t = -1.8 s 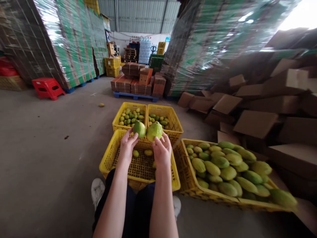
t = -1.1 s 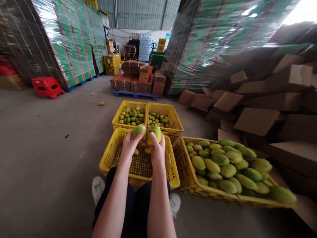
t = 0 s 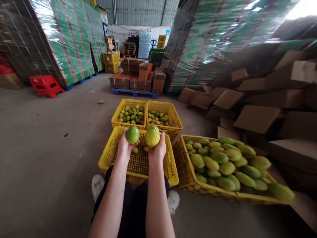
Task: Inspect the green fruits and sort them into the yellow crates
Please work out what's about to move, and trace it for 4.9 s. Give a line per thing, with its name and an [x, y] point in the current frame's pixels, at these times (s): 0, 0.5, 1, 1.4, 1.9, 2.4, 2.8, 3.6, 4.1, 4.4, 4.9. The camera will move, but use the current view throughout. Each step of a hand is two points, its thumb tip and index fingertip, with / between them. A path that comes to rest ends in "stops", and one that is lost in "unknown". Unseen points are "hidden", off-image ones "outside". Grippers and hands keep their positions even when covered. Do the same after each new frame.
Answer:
small green papaya: [132, 135] [129, 134] [128, 133] [129, 133] [125, 136] [129, 137] [127, 139] [127, 134] [133, 131] stops
left hand: [126, 128]/[133, 128] [125, 125]/[130, 128] [124, 129]/[131, 126] [124, 125]/[130, 123] [121, 130]/[128, 127] [127, 130]/[129, 128] [125, 131]/[127, 131] [122, 130]/[125, 128] [130, 128]/[133, 125] [124, 127]/[137, 128] [126, 126]/[137, 128]
right hand: [162, 131]/[157, 133] [159, 131]/[153, 131] [157, 132]/[152, 134] [157, 131]/[155, 132] [156, 135]/[153, 134] [153, 131]/[150, 131] [157, 134]/[152, 132] [150, 137]/[150, 134] [158, 130]/[146, 131] [162, 132]/[148, 132] [156, 128]/[146, 130]

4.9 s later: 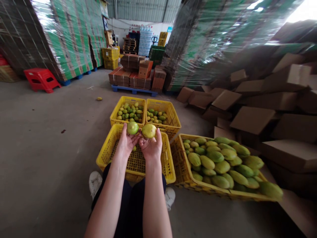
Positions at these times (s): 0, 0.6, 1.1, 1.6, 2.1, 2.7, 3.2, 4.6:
small green papaya: [132, 128] [128, 125] [135, 128] [135, 122] [138, 121] [135, 123] [137, 126] [133, 130]
blemished yellow-green papaya: [149, 131] [154, 130] [148, 130] [152, 125] [152, 125] [149, 126] [150, 128] [146, 134]
left hand: [125, 123]/[136, 125] [138, 130]/[122, 120] [136, 133]/[133, 124] [138, 129]/[130, 119] [132, 125]/[131, 120] [135, 127]/[135, 125] [133, 123]/[135, 126] [129, 122]/[134, 126]
right hand: [156, 127]/[145, 128] [144, 133]/[160, 125] [146, 137]/[150, 123] [146, 132]/[158, 124] [155, 132]/[158, 124] [149, 130]/[151, 124] [157, 128]/[151, 128] [153, 128]/[146, 133]

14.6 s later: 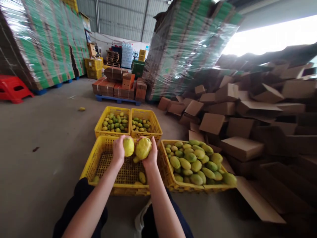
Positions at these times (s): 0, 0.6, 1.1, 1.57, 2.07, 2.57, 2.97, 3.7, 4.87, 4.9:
blemished yellow-green papaya: [143, 148] [133, 148] [138, 149] [139, 148] [141, 148] [139, 148] [139, 148] [137, 149] [139, 148] [139, 148]
smooth yellow papaya: [128, 146] [121, 146] [122, 146] [118, 142] [123, 143] [125, 142] [125, 142] [124, 140] [116, 146] [117, 146]
left hand: [124, 135]/[129, 140] [119, 135]/[125, 141] [117, 136]/[122, 137] [112, 137]/[115, 136] [118, 138]/[119, 137] [119, 138]/[120, 137] [120, 138]/[121, 137] [118, 137]/[121, 135] [112, 141]/[115, 136] [113, 142]/[115, 136]
right hand: [152, 134]/[141, 138] [143, 143]/[133, 140] [144, 138]/[138, 140] [143, 143]/[138, 140] [145, 144]/[143, 142] [143, 143]/[142, 143] [144, 143]/[142, 142] [137, 142]/[140, 142] [143, 141]/[139, 140] [142, 142]/[138, 140]

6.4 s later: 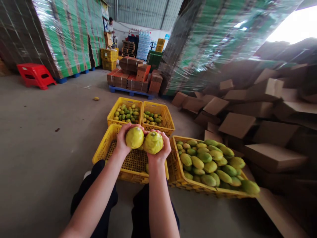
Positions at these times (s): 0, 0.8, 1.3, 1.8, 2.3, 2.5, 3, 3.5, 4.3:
blemished yellow-green papaya: [153, 142] [152, 141] [147, 136] [152, 136] [150, 134] [153, 137] [151, 134] [149, 135] [160, 133]
smooth yellow papaya: [134, 138] [134, 136] [131, 130] [127, 128] [133, 127] [133, 132] [131, 128] [131, 129] [133, 122]
left hand: [129, 121]/[134, 123] [130, 122]/[133, 123] [127, 121]/[129, 122] [122, 124]/[129, 120] [129, 117]/[136, 120] [131, 121]/[137, 121] [129, 120]/[136, 120] [129, 121]/[141, 123] [138, 125]/[132, 115]
right hand: [161, 132]/[159, 132] [159, 132]/[155, 130] [156, 130]/[151, 130] [160, 131]/[153, 130] [162, 127]/[153, 127] [163, 129]/[155, 128] [158, 130]/[153, 128] [154, 128]/[148, 126] [155, 133]/[160, 130]

